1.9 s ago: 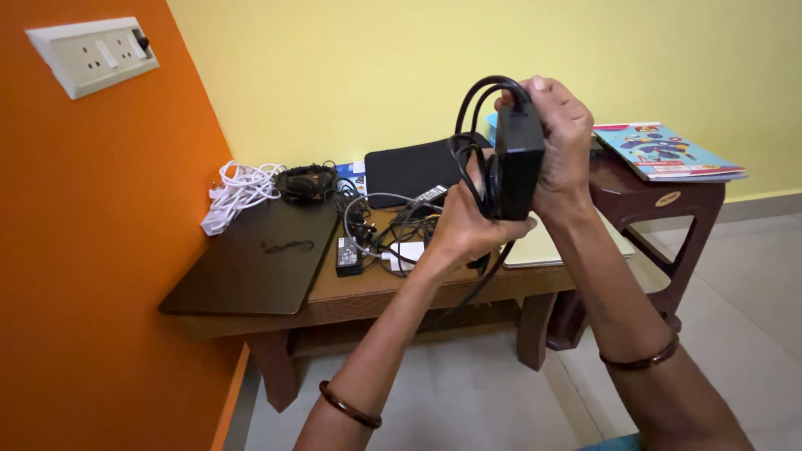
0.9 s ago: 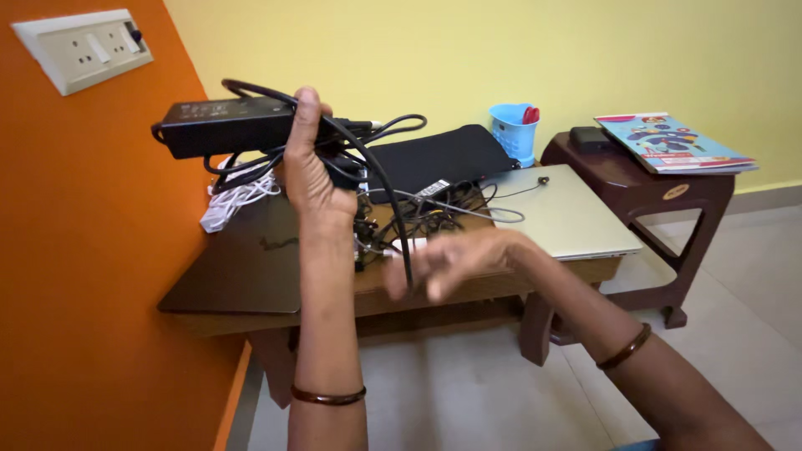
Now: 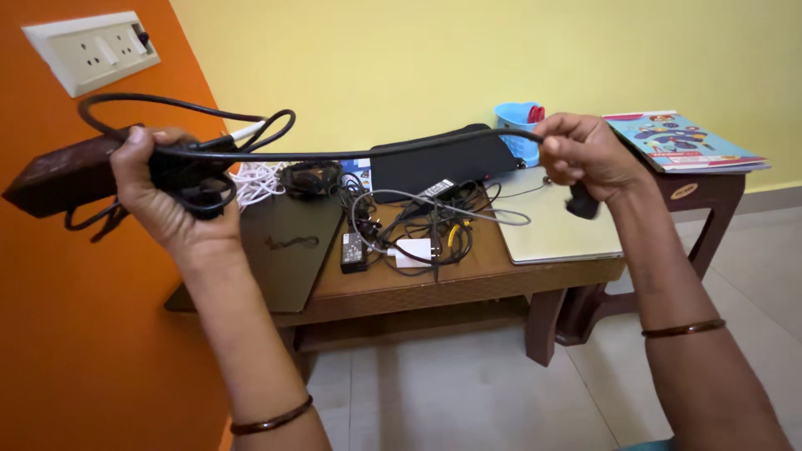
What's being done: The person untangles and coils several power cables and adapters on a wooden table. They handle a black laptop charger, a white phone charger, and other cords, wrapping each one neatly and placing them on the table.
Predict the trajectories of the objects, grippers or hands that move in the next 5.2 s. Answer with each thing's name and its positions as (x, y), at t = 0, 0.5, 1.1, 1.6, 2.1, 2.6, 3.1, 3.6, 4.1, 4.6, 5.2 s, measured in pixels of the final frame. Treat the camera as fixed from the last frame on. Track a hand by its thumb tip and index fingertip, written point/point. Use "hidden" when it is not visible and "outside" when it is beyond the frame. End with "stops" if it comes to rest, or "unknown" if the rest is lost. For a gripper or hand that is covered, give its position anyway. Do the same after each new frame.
black laptop charger with cord: (88, 173) (317, 101) (438, 133) (484, 159) (489, 163) (503, 168) (518, 171) (438, 127) (283, 94) (344, 86) (489, 137)
left hand: (136, 128)/(134, 136) (367, 164)/(366, 150) (480, 193)/(477, 169) (508, 221)/(482, 162) (512, 217)/(493, 215) (490, 234)/(488, 213) (494, 246)/(504, 213) (452, 183)/(463, 190) (334, 119)/(345, 116) (364, 153)/(400, 95) (498, 200)/(526, 195)
right hand: (544, 142)/(536, 138) (531, 138)/(526, 137) (495, 100)/(493, 103) (503, 96)/(487, 91) (503, 91)/(498, 77) (521, 80)/(520, 79) (583, 67)/(533, 91) (496, 130)/(493, 142) (521, 134)/(533, 157) (559, 79)/(518, 106) (531, 80)/(536, 56)

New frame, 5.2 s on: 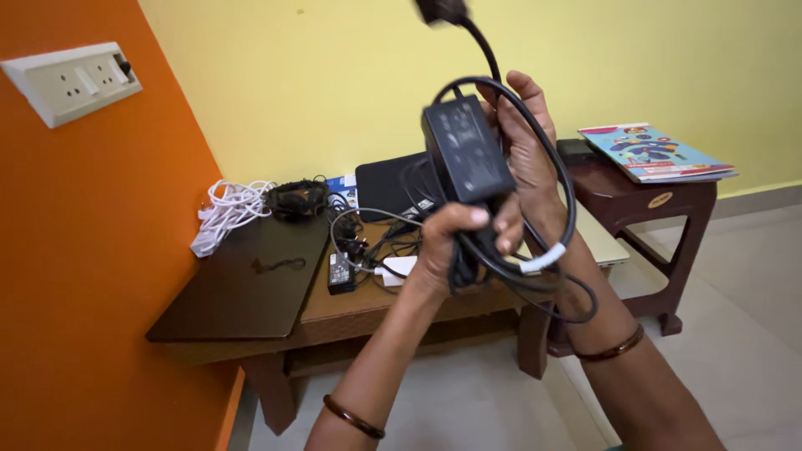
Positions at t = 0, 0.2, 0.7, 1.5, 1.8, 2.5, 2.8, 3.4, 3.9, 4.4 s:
black laptop charger with cord: (467, 150) (488, 159) (490, 155) (437, 138) (429, 147) (361, 151) (359, 129) (372, 150) (377, 139) (371, 130)
left hand: (477, 212)/(505, 207) (499, 228)/(515, 234) (511, 223)/(500, 183) (472, 187)/(481, 181) (466, 198)/(463, 177) (397, 143)/(402, 148) (399, 132)/(420, 150) (405, 144)/(408, 149) (423, 135)/(410, 132) (437, 139)/(405, 126)
right hand: (506, 93)/(511, 70) (516, 92)/(515, 73) (524, 91)/(521, 71) (522, 120)/(474, 90) (457, 153)/(443, 134) (396, 222)/(435, 114) (390, 246)/(411, 128) (422, 208)/(425, 145) (423, 198)/(425, 128) (427, 166)/(426, 120)

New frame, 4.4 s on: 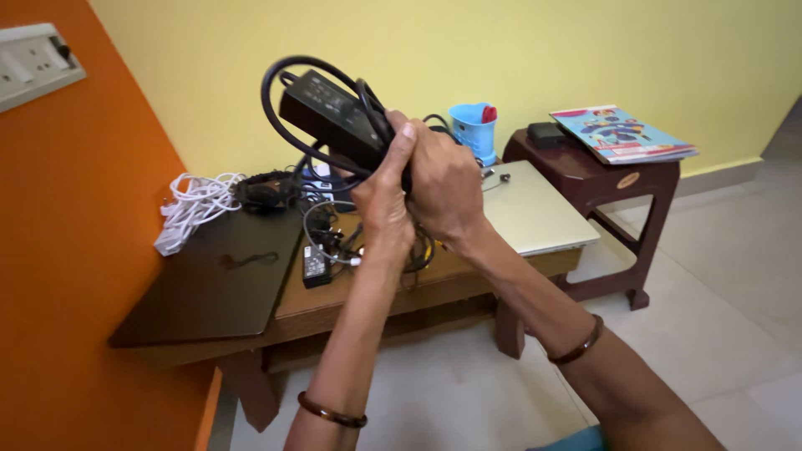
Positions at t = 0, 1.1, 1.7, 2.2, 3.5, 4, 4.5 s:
black laptop charger with cord: (338, 121) (379, 121) (367, 145) (429, 121) (537, 181) (543, 187) (549, 192)
left hand: (407, 130)/(375, 117) (399, 159)/(417, 144) (374, 165)/(399, 154) (416, 148)/(427, 149) (515, 190)/(496, 184) (519, 198)/(515, 188) (523, 196)/(505, 180)
right hand: (399, 158)/(396, 110) (421, 183)/(415, 149) (404, 187)/(400, 170) (454, 147)/(451, 143) (551, 182)/(548, 187) (558, 190)/(576, 192) (558, 177)/(576, 173)

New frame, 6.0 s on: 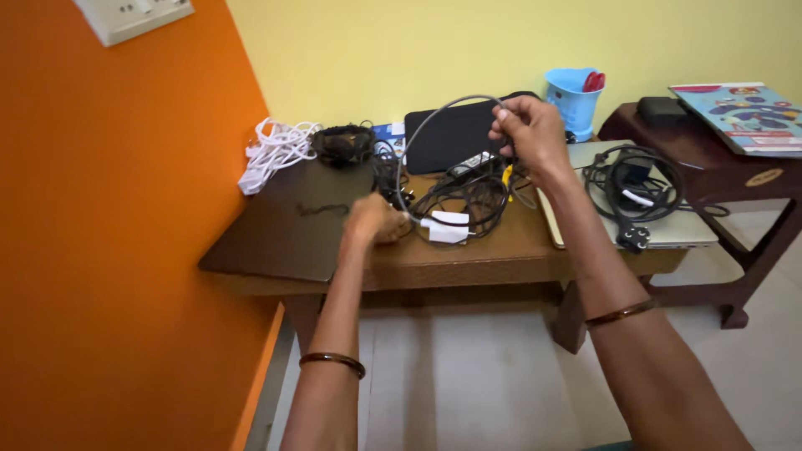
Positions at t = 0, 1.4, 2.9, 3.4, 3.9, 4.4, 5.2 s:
white phone charger with grey cable: (449, 227) (442, 217) (443, 145) (282, 109) (354, 117) (422, 136) (405, 152)
left hand: (406, 214)/(391, 222) (421, 191)/(417, 199) (426, 59)/(456, 48) (233, 61)/(259, 45) (321, 67)/(345, 53) (402, 81)/(432, 76) (373, 118)/(394, 112)
right hand: (498, 111)/(495, 115) (511, 145)/(511, 136) (466, 152)/(450, 137) (543, 154)/(538, 153) (525, 32)/(508, 32) outside (512, 136)/(491, 124)

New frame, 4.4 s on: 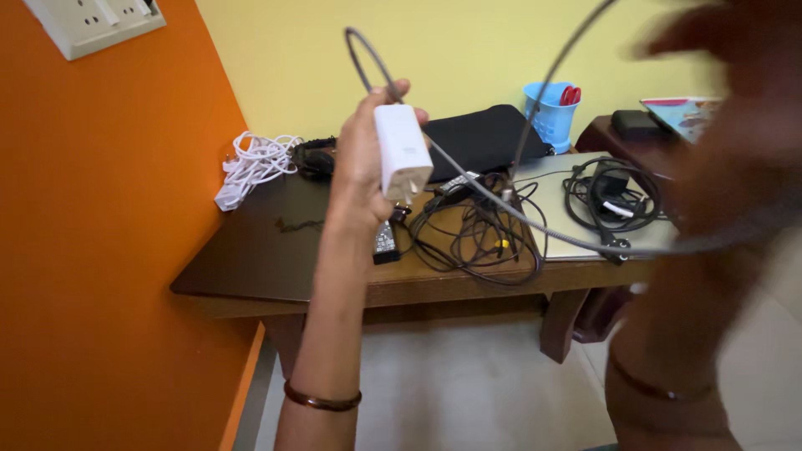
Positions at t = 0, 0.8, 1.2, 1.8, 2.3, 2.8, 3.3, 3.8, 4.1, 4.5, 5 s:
white phone charger with grey cable: (402, 150) (388, 165) (435, 184) (414, 175) (414, 156) (427, 158) (397, 100) (395, 119) (418, 156) (459, 176) (433, 89)
left hand: (380, 94)/(410, 89) (351, 131)/(373, 124) (403, 143)/(421, 143) (388, 130)/(382, 124) (372, 116)/(367, 110) (420, 140)/(413, 134) (376, 95)/(376, 96) (392, 112)/(366, 99) (420, 145)/(404, 120) (448, 164)/(447, 125) (420, 77)/(395, 58)
right hand: (568, 3)/(535, 2) (495, 148)/(473, 136) (464, 153)/(453, 128) (447, 129)/(440, 118) (414, 160)/(405, 141) (460, 144)/(447, 142) (431, 152)/(421, 165) (419, 176)/(433, 188) (441, 166)/(444, 174) (488, 114)/(487, 116) (432, 134)/(420, 147)

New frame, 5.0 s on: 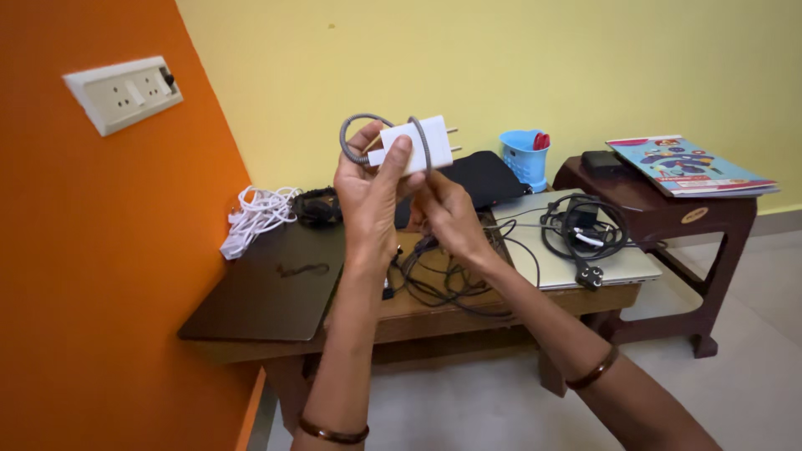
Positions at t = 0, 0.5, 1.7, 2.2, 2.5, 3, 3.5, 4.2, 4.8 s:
white phone charger with grey cable: (416, 145) (402, 163) (417, 172) (388, 163) (402, 182) (437, 223) (368, 142) (419, 232) (428, 213)
left hand: (404, 139)/(384, 123) (401, 155)/(378, 140) (395, 155)/(394, 156) (373, 152)/(359, 155) (403, 172)/(387, 166) (430, 202)/(422, 197) (355, 133)/(341, 136) (412, 196)/(419, 188) (402, 149)/(438, 157)
right hand: (418, 182)/(409, 193) (407, 204)/(399, 207) (445, 164)/(432, 168) (392, 228)/(405, 222) (409, 213)/(424, 216) (442, 185)/(444, 183) (393, 212)/(389, 214) (436, 191)/(429, 196) (446, 163)/(447, 163)

